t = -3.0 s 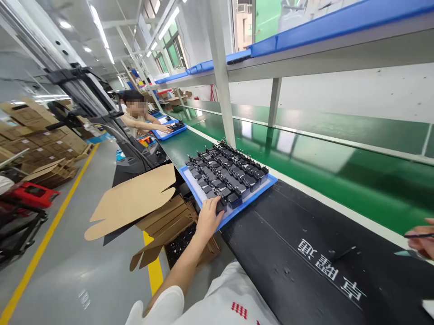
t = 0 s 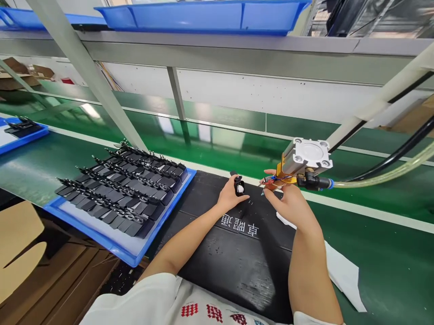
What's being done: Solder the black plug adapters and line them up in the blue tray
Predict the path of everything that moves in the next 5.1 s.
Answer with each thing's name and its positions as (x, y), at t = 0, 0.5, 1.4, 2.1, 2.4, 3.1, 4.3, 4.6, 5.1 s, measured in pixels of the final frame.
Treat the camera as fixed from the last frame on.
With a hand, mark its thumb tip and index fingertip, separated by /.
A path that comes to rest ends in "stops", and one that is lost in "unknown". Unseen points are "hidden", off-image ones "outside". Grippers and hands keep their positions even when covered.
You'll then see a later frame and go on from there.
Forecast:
pneumatic dispenser gun with gold nozzle: (293, 166) (297, 165) (300, 170) (294, 173) (294, 173) (292, 173) (287, 166) (284, 164) (281, 164)
black plug adapter: (239, 186) (239, 187) (247, 194) (247, 195) (247, 196) (238, 189) (240, 197) (240, 195) (239, 194)
left hand: (246, 196)/(238, 176) (241, 195)/(238, 183) (253, 201)/(251, 189) (252, 203)/(252, 192) (256, 203)/(253, 190) (242, 198)/(241, 190) (244, 200)/(245, 193) (245, 198)/(245, 192) (245, 197)/(246, 190)
right hand: (265, 188)/(262, 189) (254, 182)/(258, 171) (249, 181)/(256, 172) (238, 186)/(249, 175) (236, 185)/(248, 175) (247, 188)/(250, 176) (257, 182)/(256, 178) (257, 182)/(256, 181) (258, 181)/(257, 184)

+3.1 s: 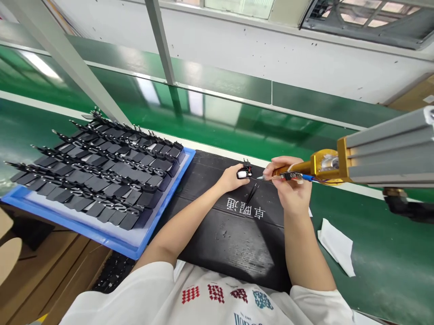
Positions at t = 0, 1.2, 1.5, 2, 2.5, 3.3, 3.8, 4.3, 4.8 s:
pneumatic dispenser gun with gold nozzle: (344, 161) (321, 149) (317, 147) (311, 146) (314, 147) (336, 142) (346, 148) (334, 149) (337, 141)
black plug adapter: (244, 172) (248, 181) (247, 178) (246, 177) (247, 179) (223, 154) (214, 155) (206, 156) (206, 156)
black plug adapter: hidden hidden hidden hidden hidden hidden (303, 153) (288, 143) (253, 172)
left hand: (248, 181)/(247, 173) (252, 183)/(252, 176) (252, 181)/(252, 174) (251, 180)/(253, 173) (250, 182)/(247, 171) (218, 139)/(225, 149) (231, 153)/(219, 128) (282, 154)/(278, 132) (241, 180)/(251, 153)
right hand: (272, 177)/(274, 162) (280, 169)/(276, 163) (280, 169)/(276, 166) (279, 167)/(276, 169) (283, 166)/(280, 166) (302, 162)/(295, 159) (322, 165)/(317, 170) (319, 165)/(311, 169) (307, 160)/(304, 168)

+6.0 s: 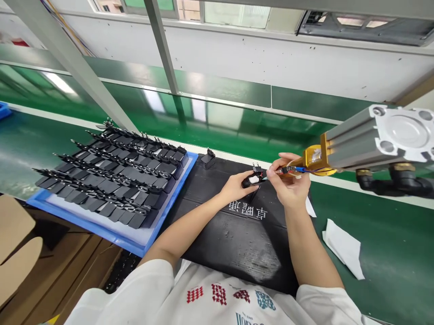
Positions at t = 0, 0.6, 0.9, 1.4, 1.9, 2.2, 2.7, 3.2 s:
pneumatic dispenser gun with gold nozzle: (332, 152) (330, 154) (329, 160) (330, 161) (330, 152) (325, 153) (317, 149) (316, 148)
black plug adapter: (254, 178) (253, 180) (253, 181) (251, 178) (242, 170) (244, 172) (247, 176) (246, 177)
left hand: (257, 187)/(256, 173) (257, 189)/(257, 177) (263, 190)/(261, 174) (256, 187)/(254, 176) (247, 175)/(245, 174) (242, 177)/(249, 164) (250, 179)/(246, 174) (248, 178)/(244, 171)
right hand: (267, 170)/(277, 157) (257, 174)/(272, 158) (252, 175)/(266, 161) (266, 180)/(272, 162) (275, 173)/(276, 159) (275, 171)/(276, 159) (276, 171)/(271, 165) (277, 169)/(273, 162)

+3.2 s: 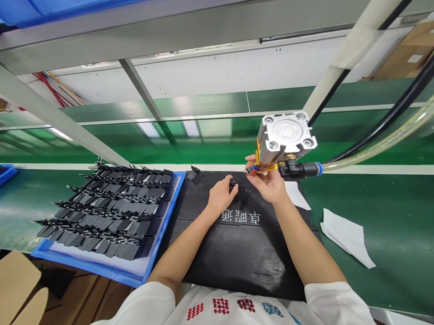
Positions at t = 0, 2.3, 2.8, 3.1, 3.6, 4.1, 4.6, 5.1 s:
pneumatic dispenser gun with gold nozzle: (274, 147) hidden hidden hidden (309, 130) stops
black plug adapter: (233, 184) hidden (37, 249) stops
white tissue: (296, 195) (296, 195) (296, 195) (296, 195) (296, 195) (299, 196) (284, 181) (279, 171)

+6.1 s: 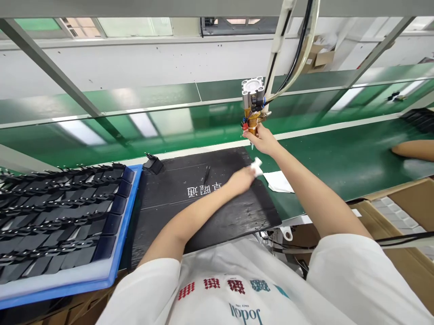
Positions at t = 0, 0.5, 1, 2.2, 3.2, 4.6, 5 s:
black plug adapter: (153, 165) (153, 165) (153, 165) (153, 165) (145, 178) outside outside
white tissue: (256, 167) (228, 163) (230, 178) (209, 175) stops
left hand: (250, 181)/(256, 179) (230, 178)/(229, 167) (227, 180)/(223, 169) (216, 193)/(211, 174) (141, 181)/(131, 181) outside outside

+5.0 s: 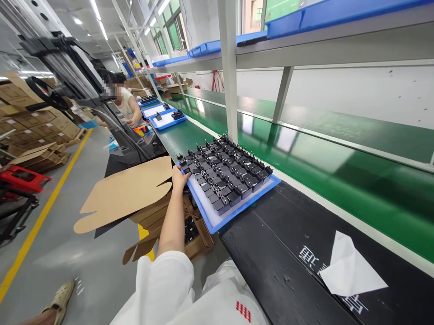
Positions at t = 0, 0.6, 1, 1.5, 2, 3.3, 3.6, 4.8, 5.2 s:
black plug adapter: (184, 169) (194, 167) (194, 167) (194, 167) hidden hidden hidden hidden hidden
white tissue: (350, 268) (350, 268) (354, 269) (323, 209) (331, 216) (316, 212) stops
black tweezers: hidden hidden hidden (355, 280) outside outside stops
left hand: (190, 172)/(183, 166) (257, 221)/(268, 211) (341, 274)/(361, 275) (305, 211)/(324, 214) (319, 215)/(330, 224) (353, 278)/(353, 282) (348, 280)/(350, 280) (356, 271)/(354, 279) (355, 271)/(353, 278)

